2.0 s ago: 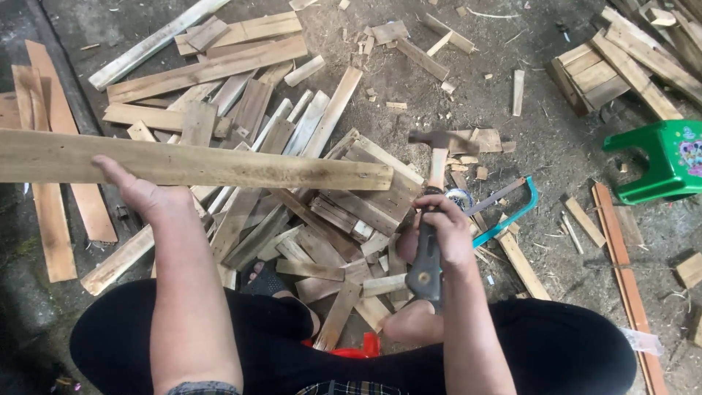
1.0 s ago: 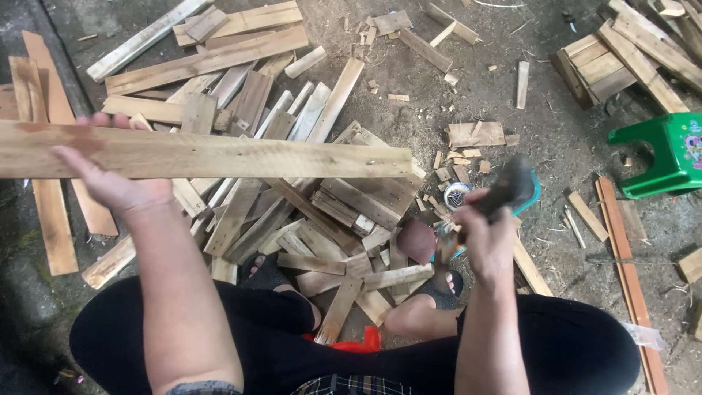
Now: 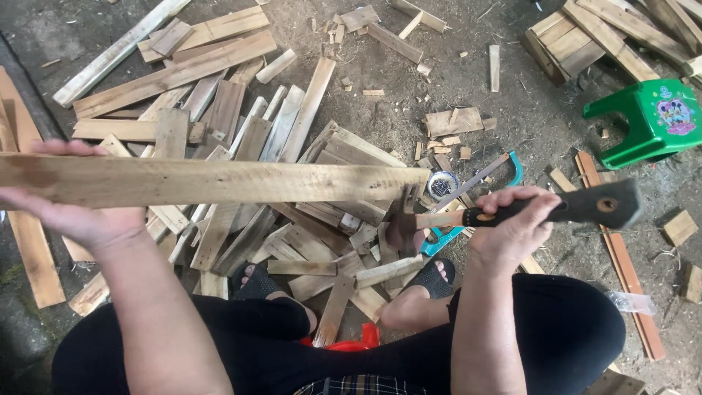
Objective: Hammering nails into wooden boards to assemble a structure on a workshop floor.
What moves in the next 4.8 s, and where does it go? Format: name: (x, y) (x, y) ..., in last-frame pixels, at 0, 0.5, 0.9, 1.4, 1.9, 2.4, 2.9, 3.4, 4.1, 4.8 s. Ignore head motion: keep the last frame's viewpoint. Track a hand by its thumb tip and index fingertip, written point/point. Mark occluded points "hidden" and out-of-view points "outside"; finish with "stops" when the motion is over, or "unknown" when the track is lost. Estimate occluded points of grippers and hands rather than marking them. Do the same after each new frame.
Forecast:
long pale wooden plank: (175, 181) (252, 203) (252, 200) (291, 218) (278, 204) (285, 208) stops
claw hammer with black grip: (499, 214) (494, 213) (490, 208) (449, 189) (401, 196) (412, 203) (391, 224) (308, 275) (343, 314) (343, 314)
left hand: (1, 201)/(44, 153) (162, 210)/(147, 226) (269, 214)/(249, 182) (299, 238)/(276, 220) (278, 229)/(256, 218) (324, 215)/(331, 198) (328, 239)/(332, 240) (319, 216)/(323, 215) (325, 220)/(325, 215) (322, 214)/(320, 211)
right hand: (556, 202)/(522, 203) (575, 216)/(521, 210) (571, 202)/(518, 199) (482, 166)/(460, 182) (429, 167)/(410, 190) (440, 171)/(420, 196) (396, 181)/(389, 212) (316, 280)/(303, 257) (367, 191)/(372, 187) (359, 189)/(359, 185)

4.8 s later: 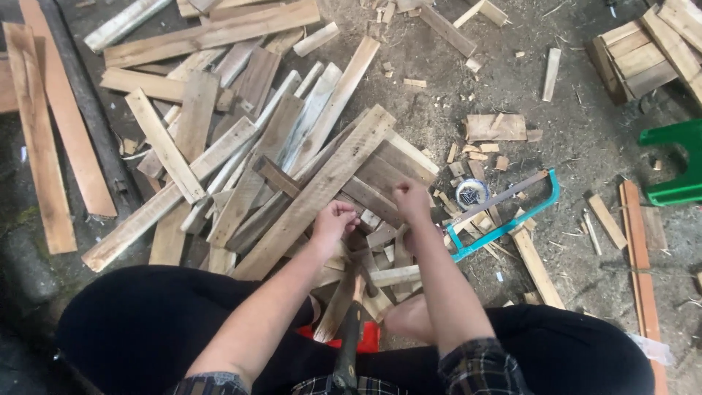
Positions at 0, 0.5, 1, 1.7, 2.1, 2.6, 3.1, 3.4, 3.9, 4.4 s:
long pale wooden plank: (314, 195) (314, 195) (321, 203) (320, 204) (334, 211) (336, 224) (339, 227) (341, 228) (340, 226) (347, 225)
claw hammer with black grip: (353, 313) (353, 313) (353, 313) (353, 313) (351, 312) (424, 252) (489, 255) (440, 245) (461, 267) (440, 224)
left hand: (353, 212)/(351, 208) (359, 214)/(358, 208) (315, 232)/(293, 202) (309, 227)/(311, 230) (328, 233)/(321, 243) (343, 242)/(317, 223) (336, 253)/(319, 230) (339, 254)/(321, 232) stops
right hand: (396, 193)/(396, 190) (432, 198)/(424, 202) (503, 209)/(493, 212) (378, 325)/(339, 287) (364, 316)/(354, 305) (412, 243)/(415, 255) (469, 266)/(468, 249) (445, 250)/(435, 252) (460, 252)/(455, 257) (429, 233)/(445, 203)

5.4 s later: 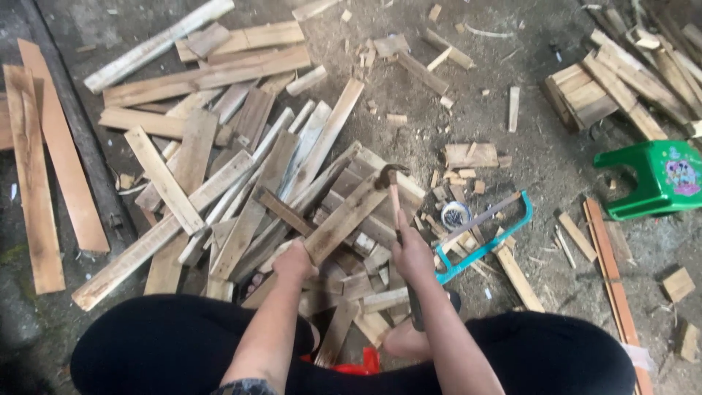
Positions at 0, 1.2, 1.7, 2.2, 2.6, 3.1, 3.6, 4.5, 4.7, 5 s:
long pale wooden plank: (319, 244) (332, 236) (330, 239) (333, 238) (331, 240) (331, 242) (332, 236) (340, 228) (349, 229) (358, 236)
claw hammer with black grip: (403, 239) (430, 232) (417, 237) (418, 236) (404, 248) (400, 246) (406, 238) (493, 243) (524, 223) (512, 187)
left hand: (313, 269)/(299, 256) (335, 260)/(318, 242) (330, 262)/(313, 246) (332, 261)/(314, 245) (329, 262)/(314, 246) (329, 263)/(314, 247) (330, 263)/(315, 246) (336, 232)/(330, 236) (341, 237)/(333, 240) (346, 236)/(336, 242)
right hand: (395, 245)/(399, 213) (419, 238)/(437, 205) (407, 243)/(418, 207) (409, 243)/(420, 205) (395, 248)/(402, 215) (397, 250)/(395, 217) (400, 249)/(402, 213) (472, 231)/(472, 229) (526, 195)/(508, 199) (525, 156)/(504, 163)

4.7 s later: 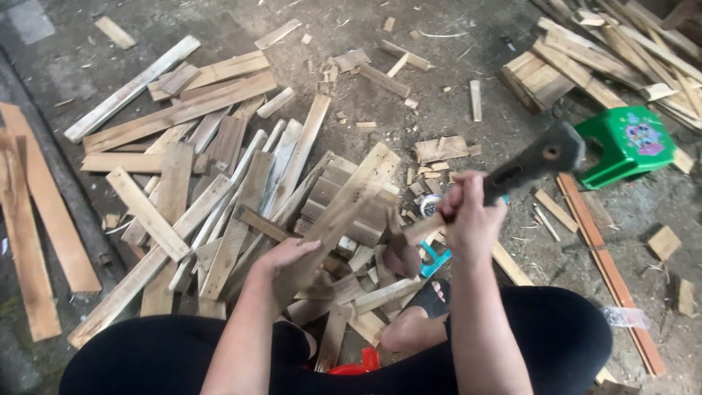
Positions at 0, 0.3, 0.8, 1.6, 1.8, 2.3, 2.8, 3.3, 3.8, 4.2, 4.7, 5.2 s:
long pale wooden plank: (326, 232) (335, 236) (325, 241) (314, 236) (307, 233) (314, 232) (314, 232) (309, 240) (323, 252) (327, 247) (315, 236) (313, 234)
claw hammer with black grip: (472, 197) (455, 167) (418, 179) (351, 236) (370, 231) (425, 260) (492, 268) (454, 268) (418, 237) (426, 222) (388, 216) (309, 279)
left hand: (322, 242)/(317, 247) (327, 240)/(321, 248) (311, 247)/(306, 259) (306, 237)/(298, 235) (314, 230)/(319, 211) (344, 240)/(352, 234) (419, 214)/(415, 204) (311, 260)/(287, 241) (317, 267)/(308, 263) (322, 253)/(311, 263) (312, 243)/(300, 251) (306, 239)/(298, 257)
right hand: (472, 172)/(457, 179) (464, 138)/(447, 146) (445, 128)/(440, 143) (334, 235)/(340, 233) (381, 216)/(380, 228) (437, 260)/(438, 269) (503, 261)/(508, 267) (464, 256)/(464, 265) (464, 201)/(453, 225) (485, 179)/(466, 204) (436, 194)/(421, 211) (275, 305)/(289, 301)

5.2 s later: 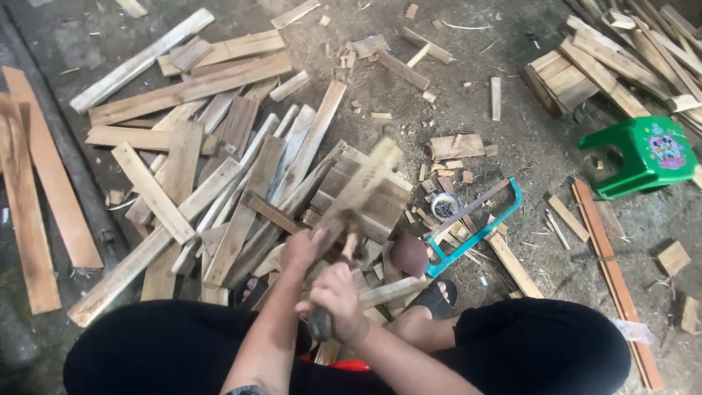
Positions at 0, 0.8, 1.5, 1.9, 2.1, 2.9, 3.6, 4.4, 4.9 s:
long pale wooden plank: (331, 222) (312, 227) (312, 227) (314, 227) (323, 231) (337, 235) (334, 236) (322, 234) (326, 230)
claw hammer with black grip: (335, 274) (472, 286) (575, 276) (523, 263) (470, 250) (465, 210) (427, 224) (388, 254) (472, 258)
left hand: (324, 226)/(314, 244) (370, 274)/(369, 284) (423, 205)/(419, 205) (318, 241)/(293, 236) (320, 246)/(307, 243) (325, 255)/(316, 250) (322, 239)/(313, 247) (310, 235)/(300, 240) (360, 233)/(367, 229)
right hand: (298, 298)/(313, 295) (505, 303)/(488, 301) (603, 268)/(596, 275) (571, 254)/(552, 260) (546, 219)/(515, 239) (531, 161)/(501, 184) (459, 199)/(447, 214) (394, 249)/(393, 247) (539, 253)/(507, 262)

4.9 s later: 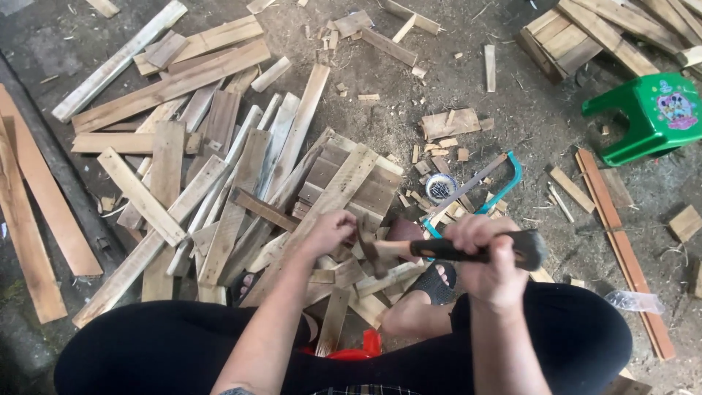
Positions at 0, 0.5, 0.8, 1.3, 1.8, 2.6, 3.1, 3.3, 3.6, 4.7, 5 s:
long pale wooden plank: (310, 227) (310, 227) (310, 227) (308, 227) (332, 238) (331, 239) (329, 249) (319, 256) (303, 241) (316, 253) (321, 253)
claw hammer with black grip: (444, 249) (530, 268) (535, 271) (472, 272) (425, 234) (423, 233) (488, 212) (560, 220) (460, 237) (439, 238) (447, 237)
left hand: (349, 227)/(356, 222) (411, 206)/(407, 211) (395, 216)/(392, 186) (309, 244)/(295, 222) (323, 251)/(320, 247) (325, 256)/(324, 251) (319, 266)/(318, 264) (310, 271)/(315, 264) (300, 256)/(298, 231) (303, 258)/(310, 254) (305, 261)/(311, 259)
right hand: (509, 239)/(481, 250) (593, 267)/(568, 273) (582, 266)/(565, 274) (515, 254)/(502, 266) (496, 189)/(467, 212) (504, 187)/(469, 208) (619, 216)/(560, 223) outside/(649, 239) (537, 206)/(514, 226) (519, 203)/(487, 223) (523, 200)/(491, 220)

